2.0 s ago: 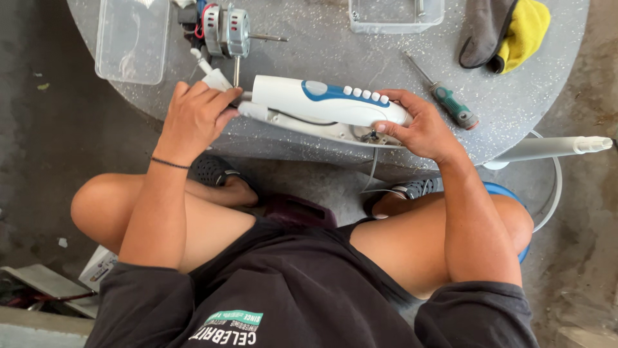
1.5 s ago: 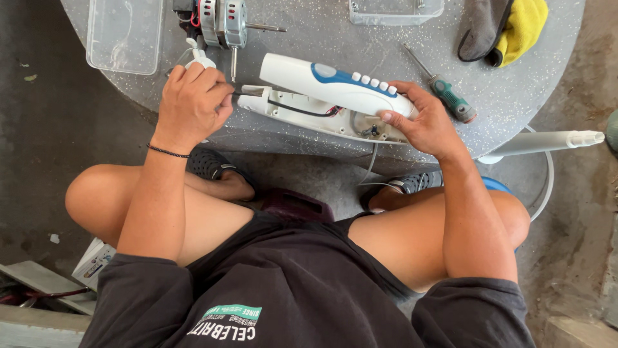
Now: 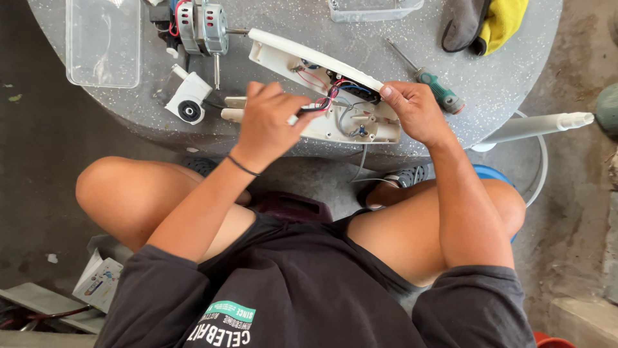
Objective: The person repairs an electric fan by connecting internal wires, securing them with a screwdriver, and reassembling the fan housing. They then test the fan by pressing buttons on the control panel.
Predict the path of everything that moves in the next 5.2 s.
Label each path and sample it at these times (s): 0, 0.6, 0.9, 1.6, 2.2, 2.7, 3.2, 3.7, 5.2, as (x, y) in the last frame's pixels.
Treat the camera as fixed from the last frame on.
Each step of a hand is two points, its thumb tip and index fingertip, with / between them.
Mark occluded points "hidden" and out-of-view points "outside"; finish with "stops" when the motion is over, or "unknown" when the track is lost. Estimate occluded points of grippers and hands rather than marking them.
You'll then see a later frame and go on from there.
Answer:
white fan housing front with blue button panel: (319, 70) (322, 84) (316, 79) (326, 71) (329, 107) (335, 121) (334, 120) (333, 122) (336, 94)
white fan housing back shell: (323, 124) (323, 124) (323, 124) (337, 121) (322, 134) hidden hidden hidden (330, 114)
black wire cable: (305, 110) (286, 113) (291, 128) (321, 116) (304, 130) hidden hidden hidden hidden
left hand: (321, 117)/(308, 106) (308, 121)/(293, 102) (293, 163)/(285, 156) (322, 128)/(314, 124) (293, 139)/(288, 70) (285, 130)/(285, 86) (283, 133)/(286, 88) (283, 135)/(296, 94) (288, 134)/(289, 86)
right hand: (382, 90)/(374, 96) (378, 97)/(375, 101) (373, 103)/(369, 98) (383, 101)/(379, 100) (369, 134)/(373, 106) (379, 156)/(389, 117) (374, 156)/(382, 116) (375, 153)/(382, 114) (398, 105)/(395, 103)

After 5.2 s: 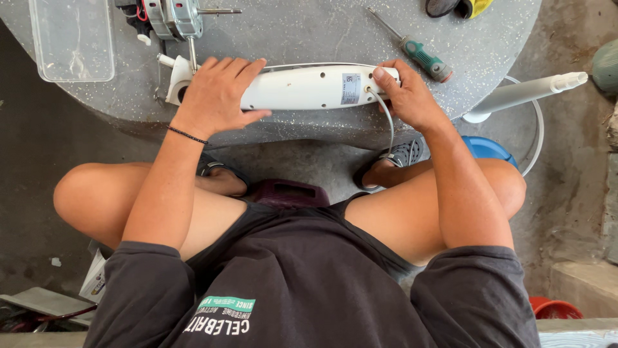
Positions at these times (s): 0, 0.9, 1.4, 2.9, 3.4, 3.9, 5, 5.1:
white fan housing front with blue button panel: (311, 67) (317, 60) (317, 63) (300, 85) (301, 82) (296, 82) (324, 84) (324, 84)
white fan housing back shell: (307, 89) (312, 83) (311, 87) hidden hidden hidden hidden (326, 103)
left hand: (266, 114)/(260, 62) (269, 110)/(256, 58) (267, 107)/(253, 59) (238, 100)/(233, 72) (247, 107)/(242, 65) (250, 107)/(246, 63) (287, 108)/(278, 60) (290, 108)/(276, 60)
right hand: (376, 72)/(374, 72) (372, 106)/(378, 57) (371, 104)/(378, 62) (361, 108)/(358, 71) (359, 106)/(358, 67) (337, 109)/(336, 72) (365, 109)/(382, 67) (364, 109)/(388, 64)

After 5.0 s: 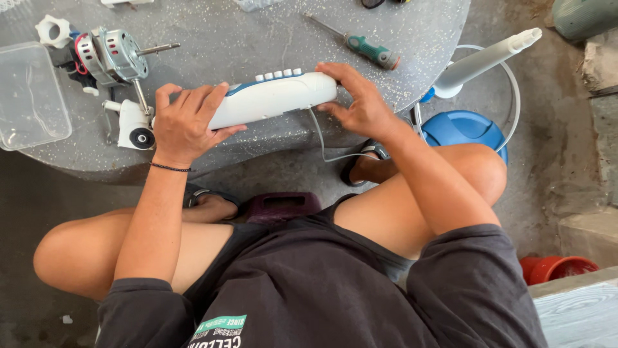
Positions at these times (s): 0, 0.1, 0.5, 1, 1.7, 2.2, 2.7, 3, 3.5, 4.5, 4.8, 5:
white fan housing front with blue button panel: (272, 96) (271, 96) (269, 89) (253, 97) (249, 100) (246, 107) (252, 102) (273, 98) (283, 98) (273, 98) (279, 101) (274, 103)
white fan housing back shell: hidden (277, 113) (269, 107) (250, 119) hidden hidden hidden hidden hidden hidden hidden hidden
left hand: (245, 126)/(222, 84) (247, 126)/(220, 84) (234, 123)/(210, 84) (213, 98)/(193, 72) (212, 97)/(188, 75) (299, 140)/(281, 89) (307, 123)/(279, 83) (288, 141)/(280, 79) (286, 132)/(296, 79) (281, 137)/(275, 75) (293, 124)/(281, 73) (294, 119)/(275, 73)
right hand: (319, 110)/(322, 66) (316, 110)/(326, 63) (313, 109)/(328, 58) (297, 141)/(319, 86) (314, 114)/(296, 82) (311, 134)/(293, 83) (302, 133)/(292, 76) (299, 135)/(298, 72) (306, 130)/(307, 68) (294, 122)/(296, 70) (287, 134)/(302, 68) (269, 135)/(301, 81)

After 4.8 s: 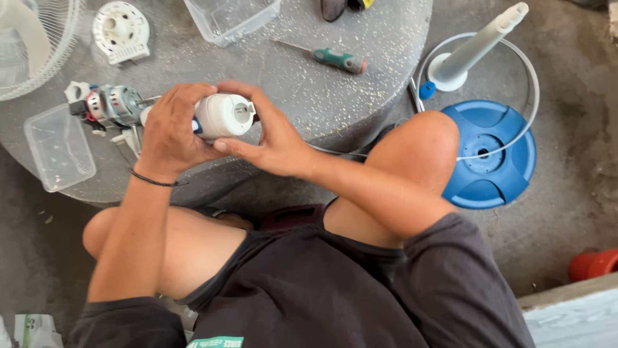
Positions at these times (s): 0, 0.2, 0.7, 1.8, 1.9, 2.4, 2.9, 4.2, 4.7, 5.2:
white fan housing front with blue button panel: (212, 116) (206, 119) (202, 112) (223, 97) (231, 97) (235, 100) (233, 101) (248, 110) (247, 117) (249, 116)
left hand: (241, 135)/(208, 91) (236, 130)/(199, 92) (226, 119)/(193, 87) (199, 143)/(158, 88) (198, 137)/(171, 93) (204, 137)/(180, 105) (204, 140)/(178, 113) (213, 149)/(193, 118) (236, 150)/(209, 110) (239, 148)/(211, 108)
right hand: (220, 144)/(227, 83) (208, 147)/(225, 95) (204, 130)/(219, 89) (287, 67)/(286, 72) (291, 63)/(291, 73) (291, 54)/(293, 76) (293, 55)/(294, 77) (317, 43)/(308, 64) (306, 57)/(301, 74) (296, 64)/(297, 67)

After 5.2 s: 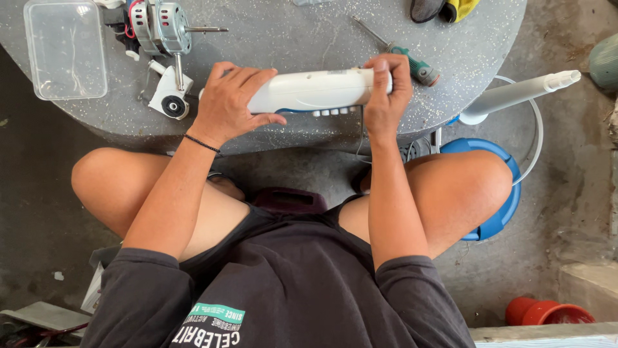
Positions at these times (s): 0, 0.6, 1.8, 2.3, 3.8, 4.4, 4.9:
white fan housing front with blue button panel: (311, 96) (307, 105) (315, 108) (304, 107) (308, 97) (315, 89) (316, 89)
white fan housing back shell: (309, 76) (301, 83) (306, 86) (300, 86) (306, 77) hidden hidden
left hand: (287, 125)/(272, 72) (286, 124)/(275, 65) (281, 98)/(280, 67) (284, 124)/(286, 63) (283, 126)/(276, 67) (267, 121)/(264, 79) (266, 120)/(265, 77)
right hand: (383, 62)/(379, 64) (342, 118)/(368, 65) (348, 117)/(375, 113) (346, 116)/(378, 111) (357, 113)/(375, 81) (360, 97)/(387, 62) (358, 97)/(390, 60)

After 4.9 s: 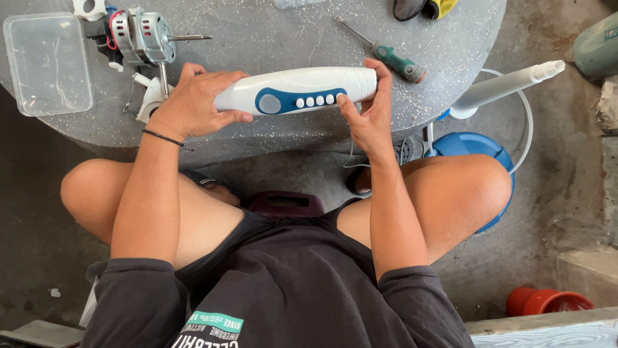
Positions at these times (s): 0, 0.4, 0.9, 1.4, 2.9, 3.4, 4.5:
left hand: (249, 124)/(246, 81) (253, 124)/(248, 83) (253, 124)/(247, 83) (251, 124)/(248, 84) (251, 120)/(244, 70) stops
right hand: (340, 98)/(369, 60) (311, 105)/(373, 54) (333, 94)/(373, 54) (336, 89)/(369, 56) (331, 106)/(367, 57) (333, 102)/(366, 59) (326, 103)/(361, 68)

